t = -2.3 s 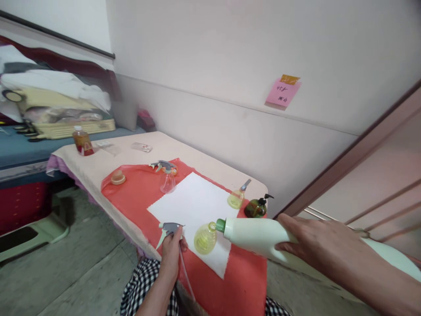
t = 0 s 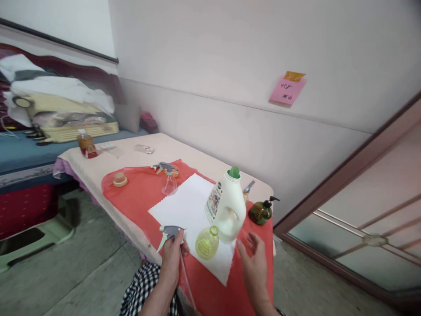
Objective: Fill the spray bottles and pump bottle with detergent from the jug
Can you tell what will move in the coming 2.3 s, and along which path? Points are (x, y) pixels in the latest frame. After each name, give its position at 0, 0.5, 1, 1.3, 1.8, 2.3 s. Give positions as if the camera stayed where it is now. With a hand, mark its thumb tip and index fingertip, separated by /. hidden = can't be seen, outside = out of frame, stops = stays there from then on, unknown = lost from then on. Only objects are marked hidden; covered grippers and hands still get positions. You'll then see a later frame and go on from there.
clear yellow spray bottle: (207, 243) (207, 243) (207, 240) (215, 262) outside outside
grey and green trigger spray head: (170, 232) (169, 234) (159, 207) (160, 219) outside outside
left hand: (183, 229)/(186, 243) (181, 231)/(184, 247) (175, 197)/(180, 202) (182, 209)/(186, 216) outside/(208, 293) outside
right hand: (238, 238)/(246, 231) (212, 281)/(216, 264) (203, 249)/(213, 229) (215, 273)/(220, 245) outside outside

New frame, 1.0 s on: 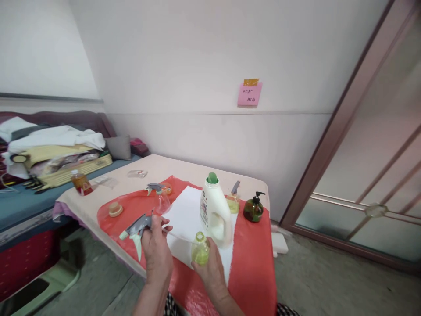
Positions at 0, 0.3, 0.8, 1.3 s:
clear yellow spray bottle: (201, 251) (207, 270) outside outside
grey and green trigger spray head: (139, 228) (138, 239) outside outside
left hand: (153, 215)/(161, 220) (156, 225)/(165, 230) outside/(190, 299) outside
right hand: (199, 262)/(206, 238) (210, 283)/(210, 253) outside outside

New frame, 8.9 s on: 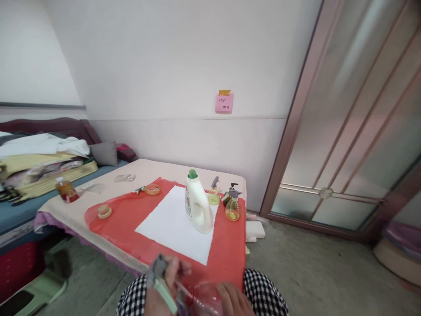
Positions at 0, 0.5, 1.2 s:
grey and green trigger spray head: (158, 274) (138, 230) (156, 221)
left hand: (179, 257)/(178, 265) (143, 224)/(145, 226) (164, 222)/(163, 222)

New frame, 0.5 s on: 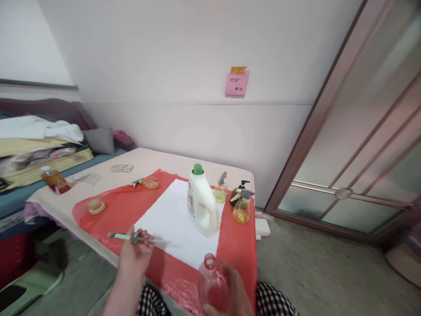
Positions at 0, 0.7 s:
grey and green trigger spray head: (128, 236) (151, 223)
left hand: (136, 228)/(137, 232) (162, 224)/(160, 224)

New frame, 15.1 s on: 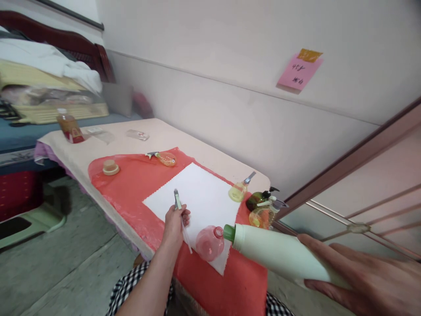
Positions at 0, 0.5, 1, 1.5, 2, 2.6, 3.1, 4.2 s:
clear pink spray bottle: (210, 243) (210, 243) (210, 243) (210, 243) (210, 243) (214, 251) (215, 302) outside
grey and green trigger spray head: (178, 200) (178, 200) (178, 201) (179, 200) (182, 200) (177, 205) (150, 244) outside
left hand: (188, 204)/(183, 207) (187, 206)/(183, 206) (188, 204)/(183, 207) (189, 201)/(184, 206) (191, 205)/(186, 207) (187, 209)/(185, 210) (186, 231)/(184, 232) outside/(217, 299)

